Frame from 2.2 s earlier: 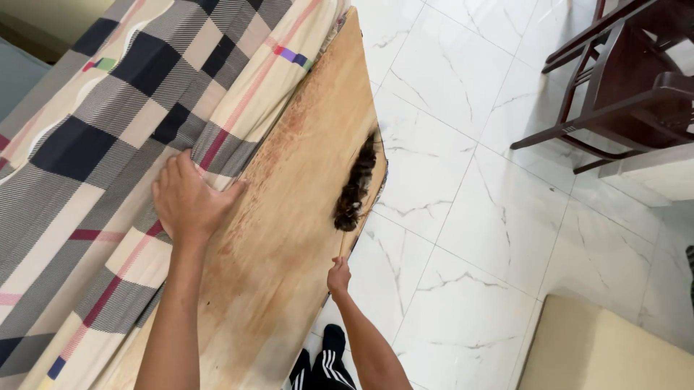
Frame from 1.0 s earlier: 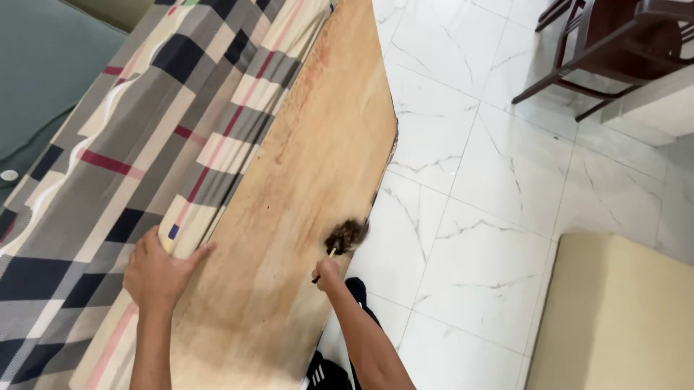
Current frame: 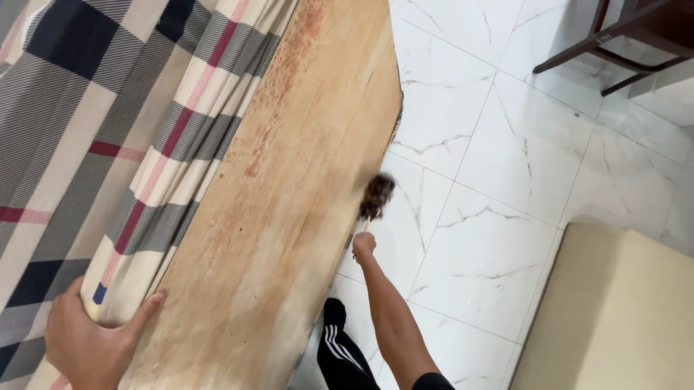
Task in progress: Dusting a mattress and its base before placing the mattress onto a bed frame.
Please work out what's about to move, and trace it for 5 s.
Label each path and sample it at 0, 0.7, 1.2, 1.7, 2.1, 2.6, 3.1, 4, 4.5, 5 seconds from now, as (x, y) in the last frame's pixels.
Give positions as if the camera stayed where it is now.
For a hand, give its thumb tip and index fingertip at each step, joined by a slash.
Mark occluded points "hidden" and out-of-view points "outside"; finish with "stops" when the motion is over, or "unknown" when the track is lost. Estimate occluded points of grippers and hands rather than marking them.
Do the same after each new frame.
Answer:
brown feather duster: (374, 204) (345, 230) (340, 216) (351, 234) (362, 230) (341, 257) (316, 222) (318, 262) (353, 207) (364, 202)
wooden bed base board with plaid cover: (260, 200) (260, 229) (272, 180) (285, 175) (285, 172) (275, 177) (274, 206) (281, 176) (286, 139) (282, 145)
left hand: (161, 297)/(91, 288) (184, 271)/(115, 253) (211, 230)/(145, 182) (205, 231)/(133, 192) (183, 259)/(109, 226) (166, 265)/(90, 236) (191, 271)/(118, 209) (162, 286)/(107, 231) (176, 270)/(115, 225) (178, 273)/(119, 222)
right hand: (359, 233)/(355, 237) (317, 261)/(309, 256) (317, 245)/(309, 243) (330, 255)/(326, 255) (347, 261)/(345, 266) (332, 275)/(330, 281) (286, 279)/(278, 278) (303, 282)/(297, 287) (332, 249)/(332, 253) (344, 244)/(346, 248)

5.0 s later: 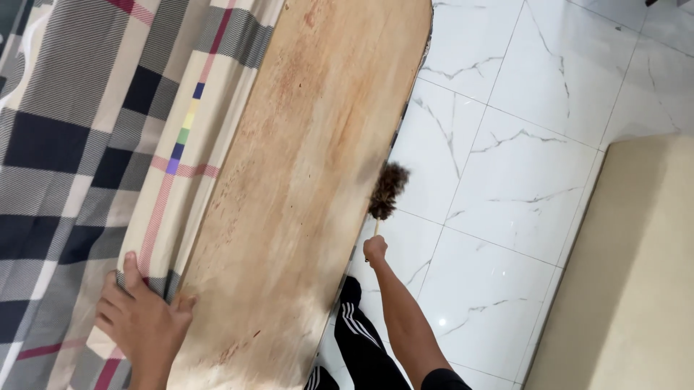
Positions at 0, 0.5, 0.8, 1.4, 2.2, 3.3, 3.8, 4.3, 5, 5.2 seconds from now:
brown feather duster: (386, 197) (254, 166) (346, 230) (361, 270) (388, 198) (298, 220) (348, 244) (362, 269) (357, 227) (268, 208)
wooden bed base board with plaid cover: (287, 157) (294, 231) (292, 226) (291, 220) (305, 205) (289, 240) (279, 242) (287, 239) (278, 247) (292, 255)
left hand: (196, 296)/(131, 256) (216, 295)/(159, 257) (223, 312)/(161, 269) (207, 321)/(143, 286) (211, 333)/(148, 296) (210, 322)/(149, 288) (210, 324)/(150, 290) (211, 319)/(149, 290) (208, 315)/(143, 286) (217, 321)/(156, 286)
right hand: (368, 241)/(370, 245) (300, 264)/(297, 259) (318, 278)/(312, 278) (353, 294)/(351, 295) (360, 253)/(355, 253) (307, 309)/(304, 311) (321, 288)/(315, 293) (347, 294)/(345, 297) (342, 282)/(339, 281) (296, 301)/(292, 291)

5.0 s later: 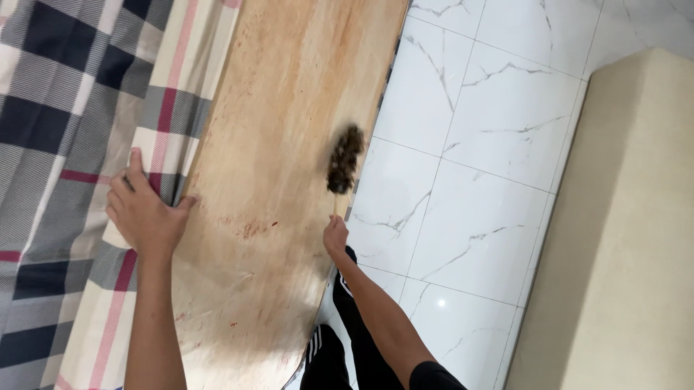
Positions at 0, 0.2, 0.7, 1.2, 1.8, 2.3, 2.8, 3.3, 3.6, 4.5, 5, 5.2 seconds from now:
brown feather duster: (343, 170) (254, 120) (336, 176) (347, 182) (364, 207) (347, 194) (311, 160) (340, 209) (354, 186) (327, 208) (323, 241) (273, 205)
wooden bed base board with plaid cover: (266, 135) (280, 142) (277, 134) (273, 142) (292, 125) (282, 140) (278, 162) (263, 148) (279, 117) (268, 138) (264, 175) (263, 190)
left hand: (199, 202)/(136, 154) (209, 206)/(148, 163) (215, 239)/(155, 214) (201, 245)/(133, 223) (207, 236)/(140, 212) (209, 240)/(144, 213) (206, 225)/(195, 220) (183, 224)/(173, 226) (191, 210)/(181, 213) (196, 213)/(186, 213) (164, 281)/(116, 243) (157, 293)/(104, 262)
right hand: (332, 224)/(329, 225) (286, 215)/(282, 209) (323, 223)/(321, 226) (333, 222)/(333, 221) (357, 213)/(355, 218) (329, 211)/(324, 209) (320, 242)/(319, 236) (333, 245)/(331, 246) (347, 225)/(345, 229) (299, 244)/(298, 242) (306, 265)/(301, 267) (283, 285)/(286, 275)

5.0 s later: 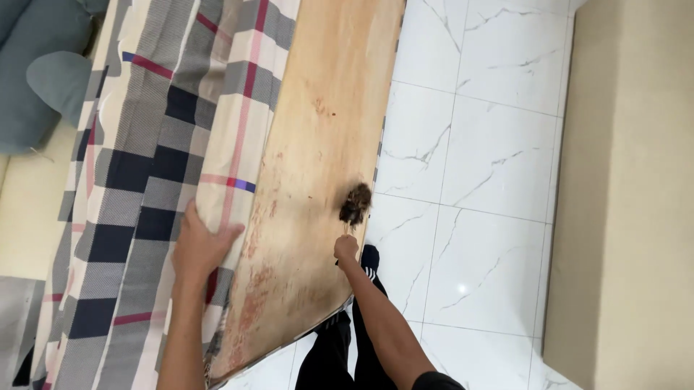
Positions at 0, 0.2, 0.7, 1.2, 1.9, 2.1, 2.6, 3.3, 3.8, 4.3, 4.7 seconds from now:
brown feather duster: (354, 209) (306, 175) (365, 225) (356, 210) (336, 249) (259, 203) (282, 233) (352, 253) (350, 252) (323, 281) (329, 301)
wooden bed base board with plaid cover: (314, 119) (314, 135) (312, 135) (306, 136) (294, 145) (289, 166) (292, 168) (309, 168) (302, 167) (290, 214) (287, 221)
left hand: (241, 228)/(191, 200) (235, 241)/(182, 219) (233, 249)/(182, 234) (224, 255)/(172, 243) (225, 247)/(171, 226) (223, 266)/(163, 230) (220, 273)/(164, 232) (227, 261)/(177, 217) (226, 261)/(174, 220) (223, 324)/(176, 269) (211, 345)/(164, 298)
right hand: (342, 234)/(337, 238) (329, 249)/(328, 241) (356, 245)/(357, 246) (351, 243)/(355, 245) (318, 264)/(318, 262) (288, 287)/(287, 275) (307, 305)/(306, 296) (341, 291)/(343, 292) (329, 303)/(329, 301) (296, 353)/(297, 345) (301, 351)/(299, 349)

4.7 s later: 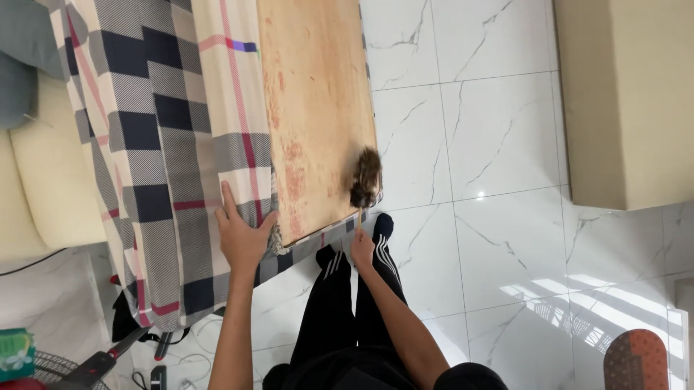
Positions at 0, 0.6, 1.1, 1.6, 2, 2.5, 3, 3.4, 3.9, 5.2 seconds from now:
brown feather duster: (365, 186) (288, 207) (307, 207) (386, 217) (381, 136) (382, 140) (312, 116) (339, 125) (312, 177) (394, 83)
wooden bed base board with plaid cover: (304, 81) (302, 82) (293, 82) (300, 72) (299, 64) (300, 60) (303, 51) (301, 61) (308, 40) (314, 11)
left hand: (277, 216)/(222, 184) (281, 222)/(230, 192) (274, 224)/(218, 190) (277, 198)/(218, 168) (270, 187)/(214, 158) (270, 186)/(215, 156) (276, 189)/(224, 160) (282, 187)/(231, 158) (288, 179)/(242, 149) (346, 237)/(312, 219)
right hand: (355, 235)/(352, 235) (350, 263)/(347, 255) (349, 265)/(346, 258) (375, 236)/(376, 241) (380, 180)/(380, 182) (375, 167)/(380, 172) (349, 171)/(347, 166) (363, 186)/(363, 181) (342, 237)/(340, 231) (370, 168)/(378, 174)

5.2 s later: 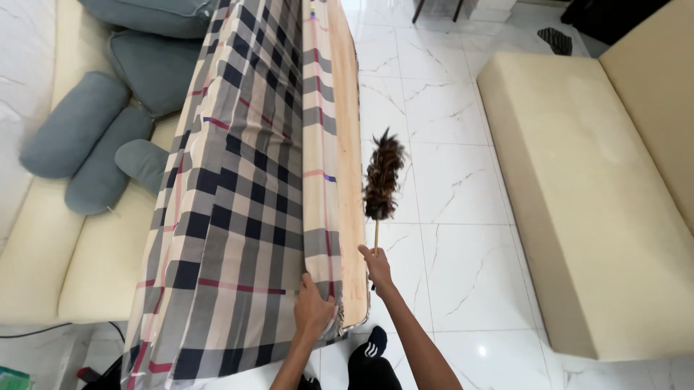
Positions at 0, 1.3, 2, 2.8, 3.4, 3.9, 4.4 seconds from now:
brown feather duster: (382, 193) (407, 150) (444, 157) (464, 194) (432, 136) (410, 99) (409, 99)
wooden bed base board with plaid cover: (334, 146) (397, 154) (417, 145) (409, 108) (401, 109) (389, 97) (388, 96)
left hand: (333, 296)/(309, 277) (428, 305)/(398, 278) (462, 314)/(429, 282) (403, 136)/(428, 125) (400, 125)/(409, 125) (366, 63)/(387, 62) (359, 60)/(391, 58)
right hand: (360, 250)/(367, 258) (400, 236)/(415, 234) (442, 237)/(454, 232) (471, 280)/(478, 269) (423, 196)/(445, 209) (407, 153)/(433, 157) (404, 151)/(425, 148)

